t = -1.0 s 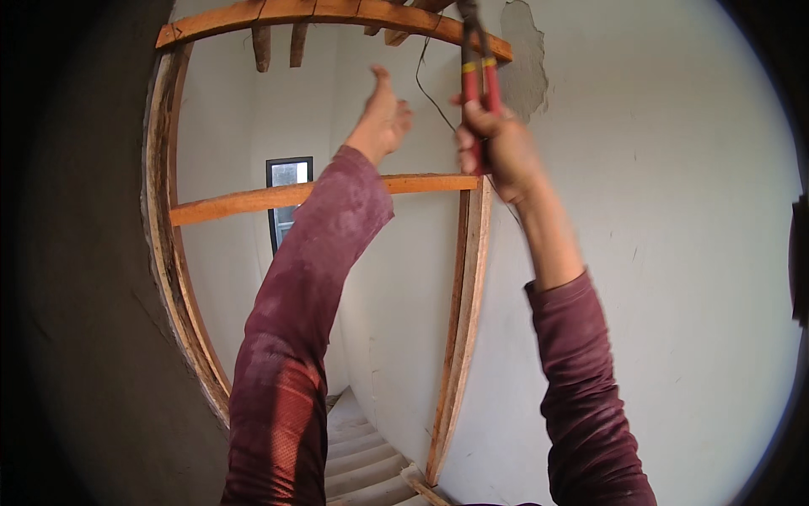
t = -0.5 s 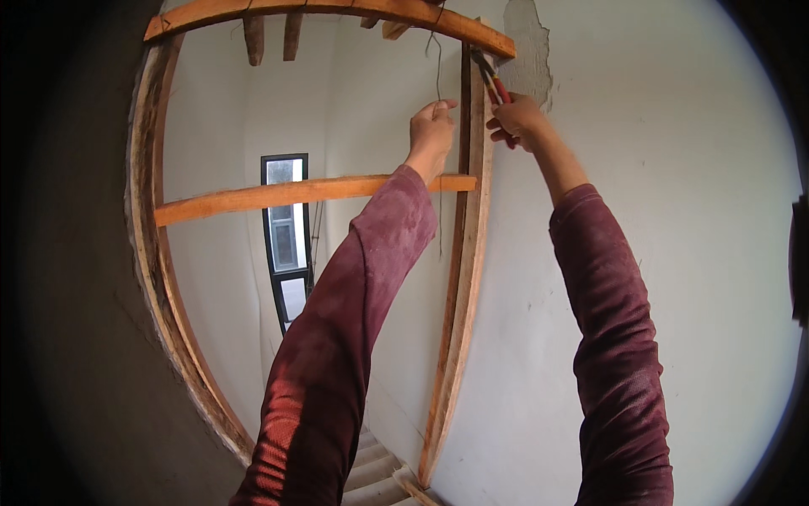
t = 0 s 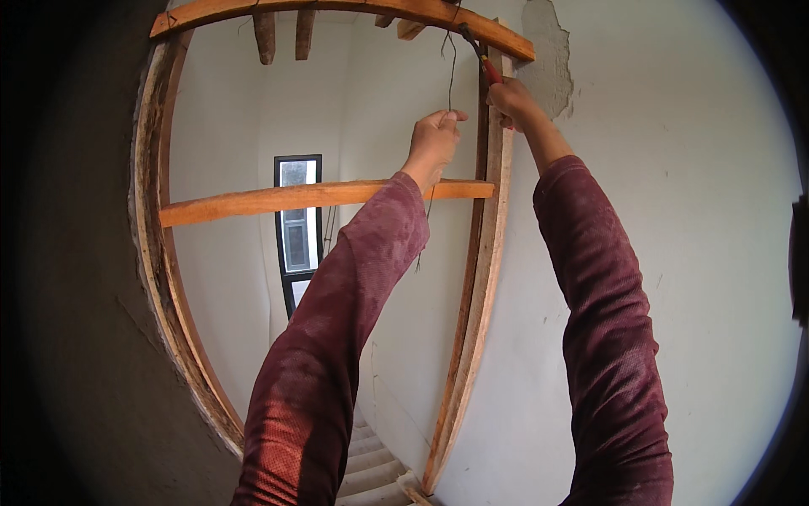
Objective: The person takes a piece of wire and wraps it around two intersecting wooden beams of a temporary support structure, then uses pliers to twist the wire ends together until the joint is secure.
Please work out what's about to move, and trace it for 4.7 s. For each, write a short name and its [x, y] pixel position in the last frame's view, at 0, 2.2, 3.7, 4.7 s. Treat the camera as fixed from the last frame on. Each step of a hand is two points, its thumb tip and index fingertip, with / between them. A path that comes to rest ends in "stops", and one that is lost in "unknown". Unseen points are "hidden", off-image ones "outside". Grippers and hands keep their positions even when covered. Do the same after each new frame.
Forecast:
red-handled pliers: [487, 66] [468, 74] [469, 77] [516, 59]
piece of thin dark wire: [445, 133] [479, 173] [467, 157] [423, 147]
left hand: [453, 113]/[467, 121] [480, 54]/[479, 65] [485, 57]/[479, 71] [434, 155]/[438, 169]
right hand: [493, 94]/[491, 92] [462, 105]/[463, 106] [457, 104]/[456, 108] [489, 98]/[505, 90]

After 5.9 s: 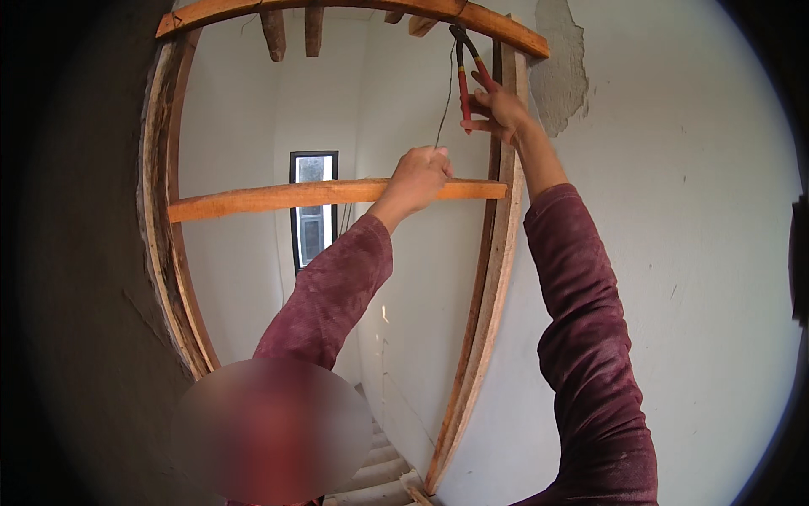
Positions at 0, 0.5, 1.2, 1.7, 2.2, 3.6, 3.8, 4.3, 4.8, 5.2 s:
red-handled pliers: [471, 73] [470, 68] [468, 58] [484, 60] [473, 58] [487, 65] [497, 64] [509, 52] [464, 68] [491, 64]
piece of thin dark wire: [437, 144] [440, 146] [439, 177] hidden hidden [485, 107] [505, 118] [549, 145] [478, 142] [494, 149]
left hand: [444, 152]/[442, 174] [447, 152]/[447, 175] [469, 26]/[481, 46] [493, 46]/[493, 57] [493, 38]/[487, 48] [426, 178]/[387, 200] [429, 179]/[389, 199] [425, 182]/[392, 176] [471, 44]/[483, 70] [501, 48]/[498, 58]
right hand: [477, 89]/[474, 77] [472, 89]/[472, 78] [461, 94]/[461, 97] [484, 101]/[500, 86] [476, 91]/[471, 88] [490, 103]/[504, 86] [504, 93]/[513, 81] [523, 80]/[526, 67] [456, 92]/[460, 93] [479, 100]/[509, 80]

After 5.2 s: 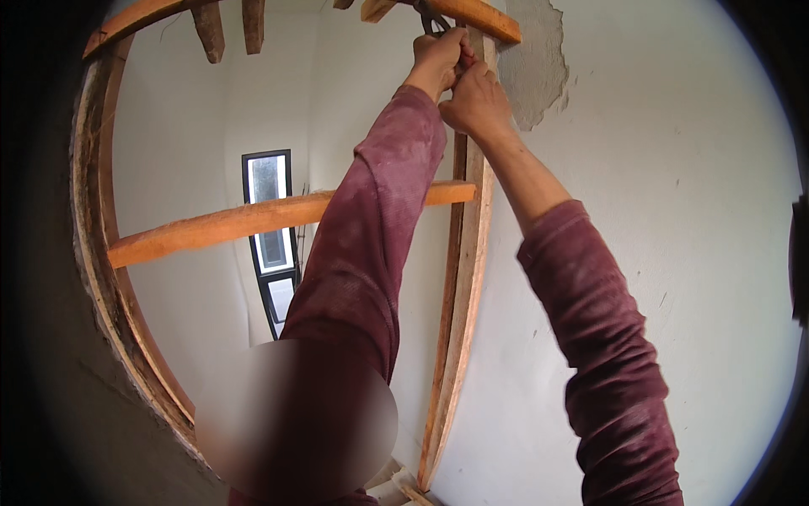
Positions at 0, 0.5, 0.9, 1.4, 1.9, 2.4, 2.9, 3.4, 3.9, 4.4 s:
red-handled pliers: [455, 51] [435, 56] [437, 52] [444, 49] [448, 54] [445, 53] [456, 49] [438, 38] [474, 54] [468, 58]
piece of thin dark wire: [460, 149] [479, 158] [493, 164] [593, 75] [526, 110] [538, 119] [539, 121] [549, 83] [558, 44] [440, 103]
left hand: [466, 32]/[463, 44] [445, 24]/[449, 51] [427, 24]/[440, 44] [444, 10]/[453, 28] [435, 24]/[460, 37] [443, 16]/[457, 34] [454, 20]/[461, 28] outside/[442, 12] [462, 10]/[470, 21] [474, 18]/[487, 39]
right hand: [441, 93]/[476, 69] [443, 68]/[436, 76] [468, 56]/[467, 63] [448, 57]/[448, 60] [472, 71]/[469, 55] [460, 74]/[461, 64] [445, 93]/[477, 64] [435, 63]/[437, 58] [496, 81]/[507, 64] [469, 93]/[486, 87]

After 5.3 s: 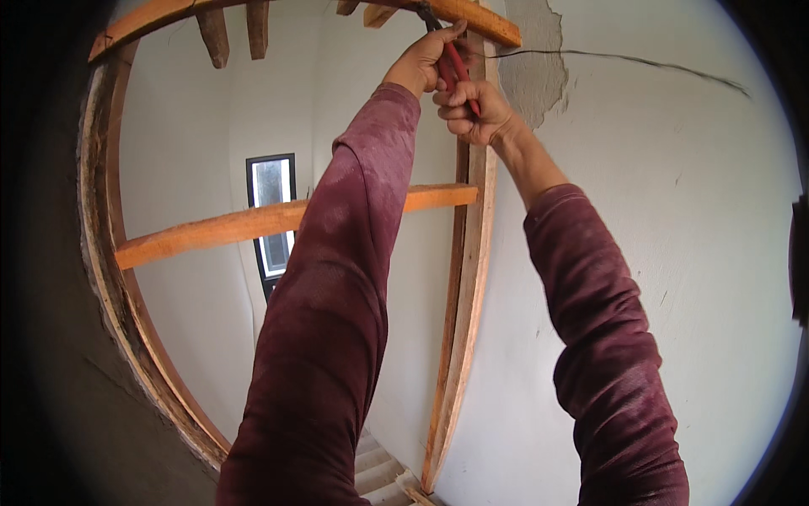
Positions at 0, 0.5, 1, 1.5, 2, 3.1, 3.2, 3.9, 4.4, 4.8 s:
red-handled pliers: [451, 61] [451, 65] [457, 51] [449, 61] [447, 62] [409, 278] [423, 364] [415, 437] [444, 113] [446, 170]
piece of thin dark wire: [594, 54] [562, 144] [554, 113] [525, 118] [495, 125] [504, 360] [512, 449] [245, 396] outside outside
left hand: [461, 22]/[468, 43] [466, 30]/[466, 48] [453, 18]/[465, 30] [458, 32]/[462, 46] [458, 27]/[460, 51] [396, 246]/[422, 239] [405, 334]/[428, 327] [248, 411]/[261, 422] [289, 496]/outside outside
right hand: [450, 96]/[457, 91] [441, 89]/[449, 93] [467, 81]/[480, 70] [432, 97]/[448, 100] [450, 69]/[444, 77] [453, 338]/[439, 347] [460, 413]/[447, 416] [422, 473]/[425, 464] [428, 137]/[432, 124] [455, 178]/[455, 169]

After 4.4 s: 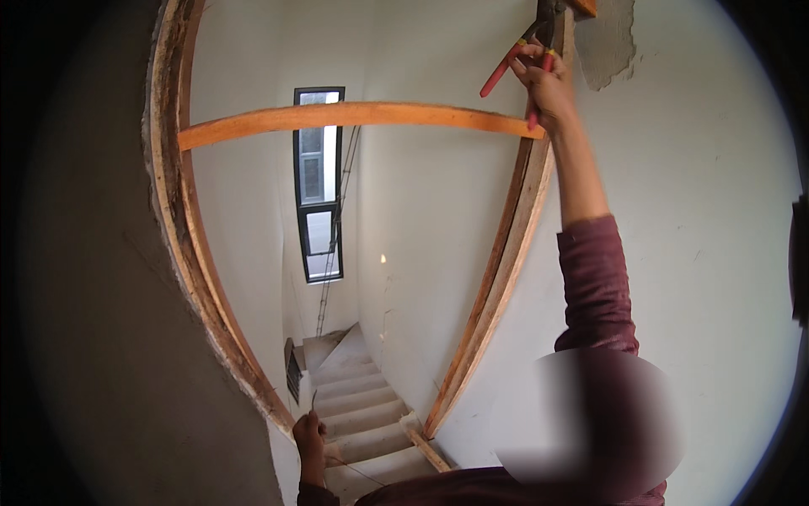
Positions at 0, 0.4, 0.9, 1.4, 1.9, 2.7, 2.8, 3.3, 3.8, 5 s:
red-handled pliers: [533, 53] [518, 108] [506, 134] stops
piece of thin dark wire: [334, 459] [328, 432] [318, 373] [386, 274] [450, 277] [470, 327] [475, 313] [624, 91] outside hidden
left hand: [311, 411]/[317, 427] [325, 433]/[332, 449] [318, 378]/[326, 394] [301, 150]/[317, 184] [368, 265]/[391, 267] [435, 262]/[422, 293] [438, 236]/[425, 261] [409, 67]/[396, 63] [387, 113]/[366, 106] [391, 121]/[370, 107]
right hand: [519, 69]/[524, 59] [526, 116]/[527, 109] [522, 152]/[527, 144] [462, 256]/[448, 243] [475, 318]/[463, 326] [510, 368]/[501, 369] [518, 370]/[509, 371] [636, 145]/[626, 159] [652, 3]/[639, 9] [671, 40]/[664, 46]

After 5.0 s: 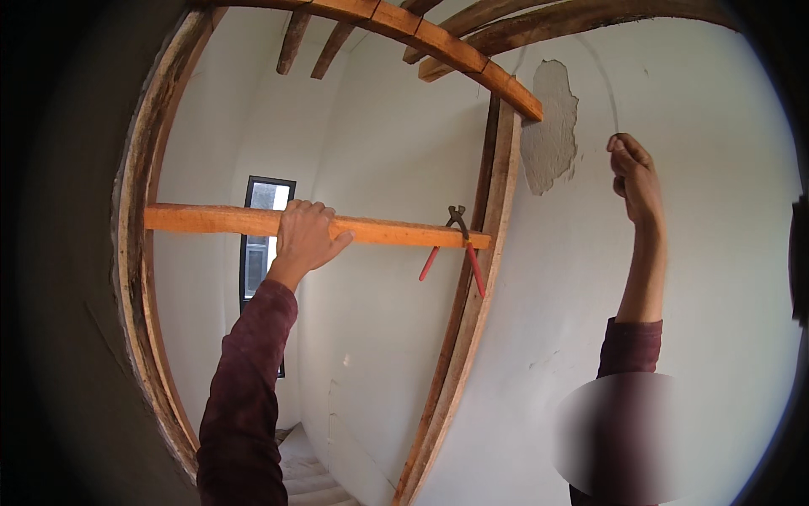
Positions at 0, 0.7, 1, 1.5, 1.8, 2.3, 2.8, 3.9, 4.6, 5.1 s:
piece of thin dark wire: [587, 44] [531, 19] [505, 25] [513, 40] [496, 45] [514, 42] hidden [454, 65] [445, 85] [447, 67]
left hand: [347, 233]/[328, 217] [347, 236]/[328, 218] [347, 237]/[328, 220] [352, 232]/[329, 217] [347, 227]/[324, 215] [358, 227]/[328, 218] [395, 44]/[399, 58] [428, 56]/[437, 63] [448, 71]/[449, 73] [438, 75]/[440, 79]
right hand: [615, 139]/[608, 146] [522, 40]/[516, 38] [496, 42]/[489, 41] [524, 55]/[515, 54] [497, 52]/[486, 50] [522, 48]/[518, 49] [522, 36]/[530, 32] [470, 71]/[471, 71] [449, 88]/[452, 91] [458, 71]/[456, 71]

